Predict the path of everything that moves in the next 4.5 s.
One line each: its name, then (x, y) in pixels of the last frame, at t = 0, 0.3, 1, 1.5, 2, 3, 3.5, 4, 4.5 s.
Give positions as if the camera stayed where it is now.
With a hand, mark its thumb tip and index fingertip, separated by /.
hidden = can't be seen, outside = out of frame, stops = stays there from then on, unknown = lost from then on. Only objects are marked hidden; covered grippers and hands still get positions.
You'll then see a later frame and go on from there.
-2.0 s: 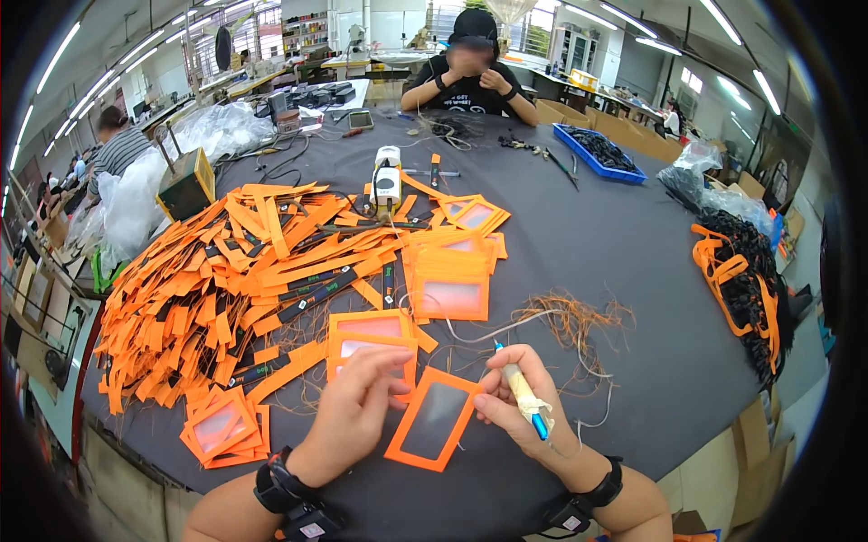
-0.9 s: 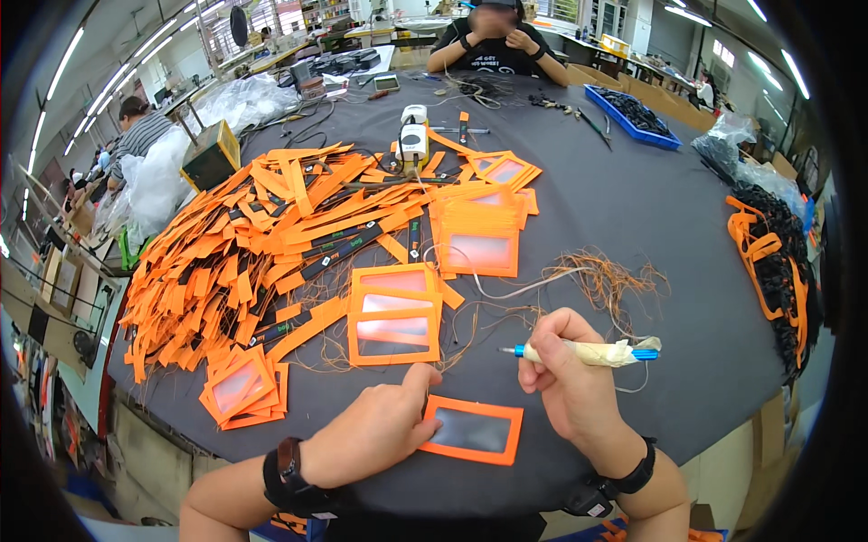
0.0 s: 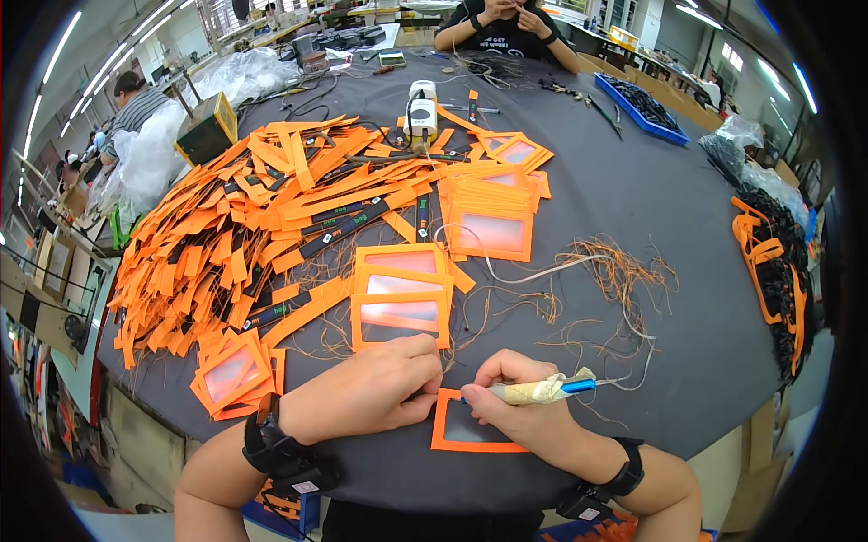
blue soldering pen wrapped in tape: (532, 393) (533, 393) (531, 397) (533, 396) (610, 309) (621, 310) (621, 311) (558, 381) (507, 376)
orange badge holder with clear window: (476, 423) (475, 424) (473, 424) (472, 424) (488, 418) (231, 364) stops
orange badge holder with clear window: (400, 318) (400, 318) (400, 318) (400, 318) (400, 318) (404, 320) (400, 306) (465, 419) (464, 422)
left hand: (429, 399)/(424, 389) (435, 397)/(428, 388) (436, 397)/(428, 388) (429, 375)/(422, 370) (444, 451)/(462, 404) (366, 333)/(357, 290) (362, 300)/(353, 286) (419, 406)/(422, 382) (405, 410)/(397, 399)
right hand: (466, 391)/(483, 392) (468, 390)/(483, 391) (463, 398)/(478, 393) (466, 395)/(479, 393) (596, 284)/(584, 300) (601, 279)/(592, 300) (605, 281)/(595, 302) (500, 370)/(508, 377) (443, 383)/(458, 385)

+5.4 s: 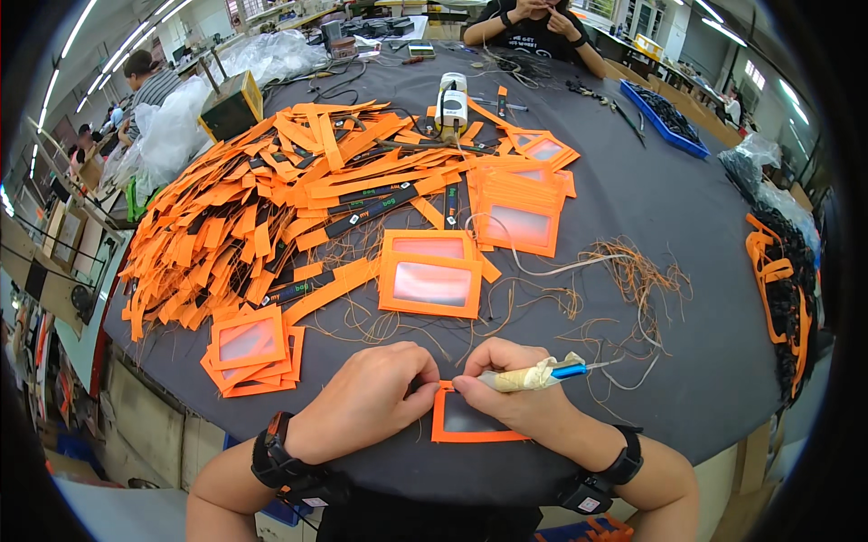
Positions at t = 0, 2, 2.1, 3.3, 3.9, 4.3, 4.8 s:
blue soldering pen wrapped in tape: (523, 378) (604, 361) (608, 360) (591, 321) stops
orange badge holder with clear window: (477, 415) (496, 316) (498, 314) (470, 372) stops
right hand: (458, 384)/(475, 377) (561, 323)/(572, 292) (566, 321)/(573, 291) (567, 307)/(559, 310) stops

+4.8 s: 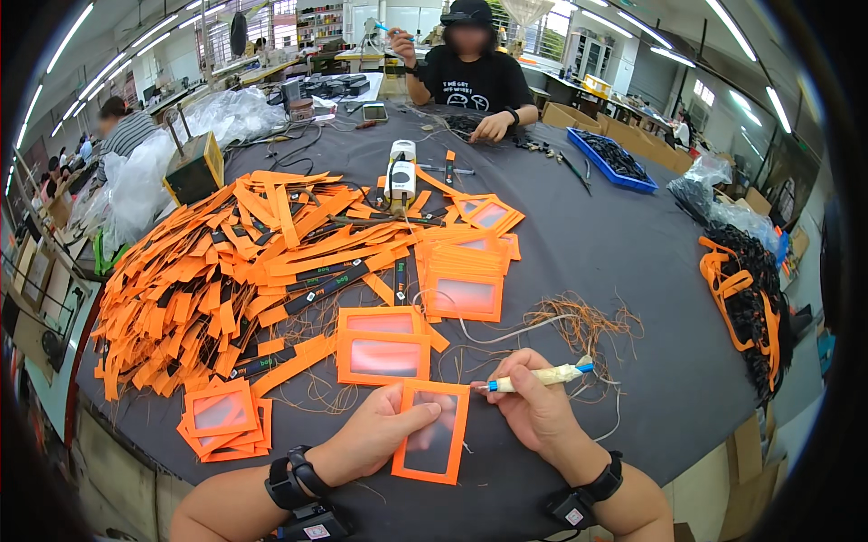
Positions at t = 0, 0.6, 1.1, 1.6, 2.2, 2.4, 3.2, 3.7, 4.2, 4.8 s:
blue soldering pen wrapped in tape: (538, 378) (533, 382) (529, 389) (529, 390) (531, 390) (530, 391) (532, 388) (532, 389) (503, 434) (504, 439)
orange badge holder with clear window: (431, 431) (407, 383) (407, 387) (408, 387) (409, 387) (408, 386) (407, 386) (408, 386) (407, 384) (417, 393)
left hand: (437, 406)/(450, 403) (389, 359)/(405, 348) (392, 361)/(407, 348) (394, 362)/(408, 349) (394, 362)/(408, 349) (394, 362)/(407, 351) (392, 361)/(407, 349) (393, 362)/(407, 349) (392, 361)/(406, 347) (403, 369)/(418, 355)
right hand: (514, 368)/(508, 371) (505, 373)/(501, 381) (496, 387)/(492, 388) (493, 387)/(492, 390) (494, 387)/(493, 389) (492, 385)/(494, 391) (497, 383)/(494, 388) (500, 381)/(493, 384) (459, 425)/(467, 394) (476, 421)/(472, 404)

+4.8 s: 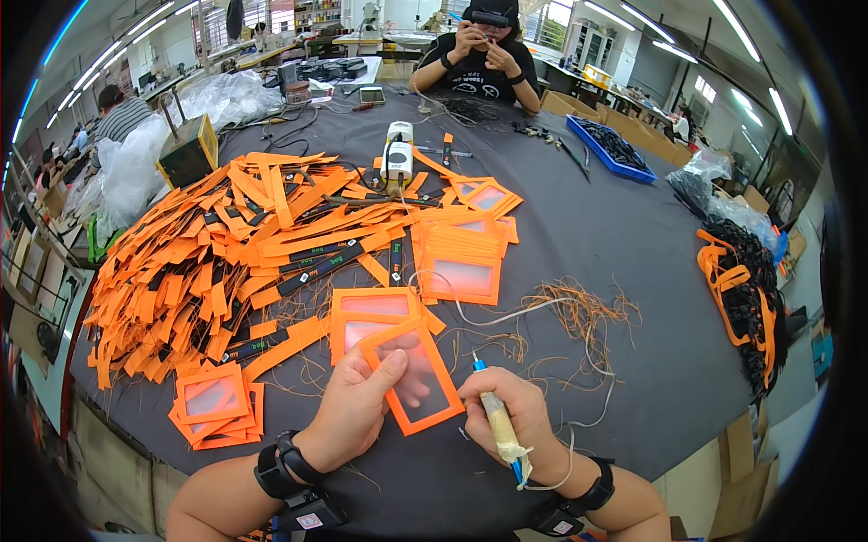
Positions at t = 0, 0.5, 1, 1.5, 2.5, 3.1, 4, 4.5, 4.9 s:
blue soldering pen wrapped in tape: (502, 425) (535, 393) (543, 372) (517, 390) stops
orange badge holder with clear window: (412, 377) (400, 368) (433, 417) (436, 419) stops
left hand: (398, 352)/(414, 338) (386, 343)/(401, 329) (443, 393)/(444, 388) (442, 402)/(453, 396) (440, 411)/(460, 396) stops
right hand: (473, 407)/(468, 390) (503, 368)/(498, 348) (505, 369)/(511, 360) (480, 394)/(479, 373) (483, 388)/(482, 373) (485, 387)/(483, 372) (486, 391)/(481, 380) stops

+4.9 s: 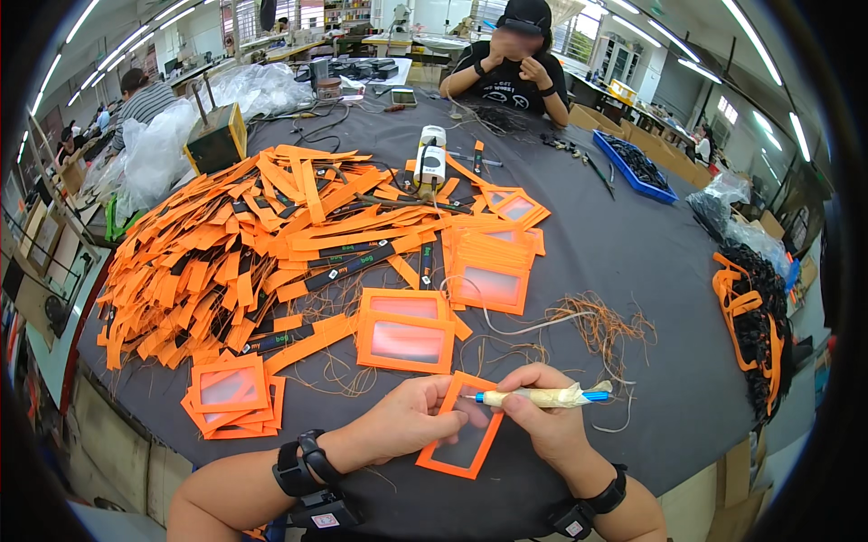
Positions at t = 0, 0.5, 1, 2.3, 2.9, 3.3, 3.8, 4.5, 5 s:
blue soldering pen wrapped in tape: (540, 398) (539, 399) (551, 392) (566, 382) (586, 373) (586, 370) (583, 368) (547, 393) (522, 410)
orange badge holder with clear window: (461, 424) (461, 424) (466, 424) (485, 400) (251, 326) (241, 355) (233, 382) stops
orange badge holder with clear window: (406, 341) (406, 341) (406, 341) (406, 341) (406, 341) (406, 341) (407, 338) (486, 444) (477, 444)
left hand: (464, 417)/(485, 399) (470, 417)/(483, 399) (469, 418)/(486, 399) (460, 388)/(468, 395) (248, 350)/(257, 326) (307, 403)/(318, 367) (383, 343)/(384, 311) (435, 418)/(448, 398) (428, 426)/(425, 415)
right hand: (506, 400)/(501, 389) (504, 401)/(501, 390) (521, 387)/(516, 372) (524, 371)/(535, 350) (554, 355)/(561, 337) (556, 351)/(561, 334) (553, 348)/(552, 335) (509, 385)/(504, 387) (471, 409)/(483, 412)

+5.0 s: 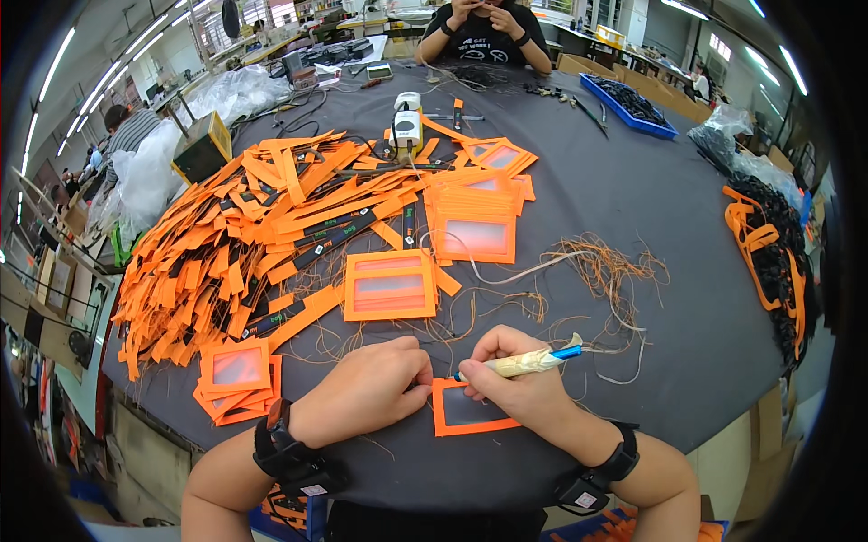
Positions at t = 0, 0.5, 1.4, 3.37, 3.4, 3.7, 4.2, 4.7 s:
blue soldering pen wrapped in tape: (519, 364) (518, 370) (526, 359) (527, 370) (528, 369) (569, 321) (549, 327) (549, 326)
orange badge holder with clear window: (475, 405) (473, 407) (474, 405) (440, 375) (439, 375) (428, 377) (429, 386) (430, 385)
left hand: (424, 390)/(421, 378) (429, 387)/(425, 378) (398, 352)/(389, 336) (409, 345)/(422, 328) (416, 350)/(431, 335) (419, 352)/(433, 346) (424, 356)/(435, 355) (424, 358)/(438, 353)
right hand: (463, 367)/(478, 370) (462, 373)/(475, 376) (470, 360)/(480, 366) (470, 370)/(489, 334) (471, 368)/(489, 334) (548, 304)/(513, 294) (523, 313)/(513, 318) (523, 314)/(513, 319)

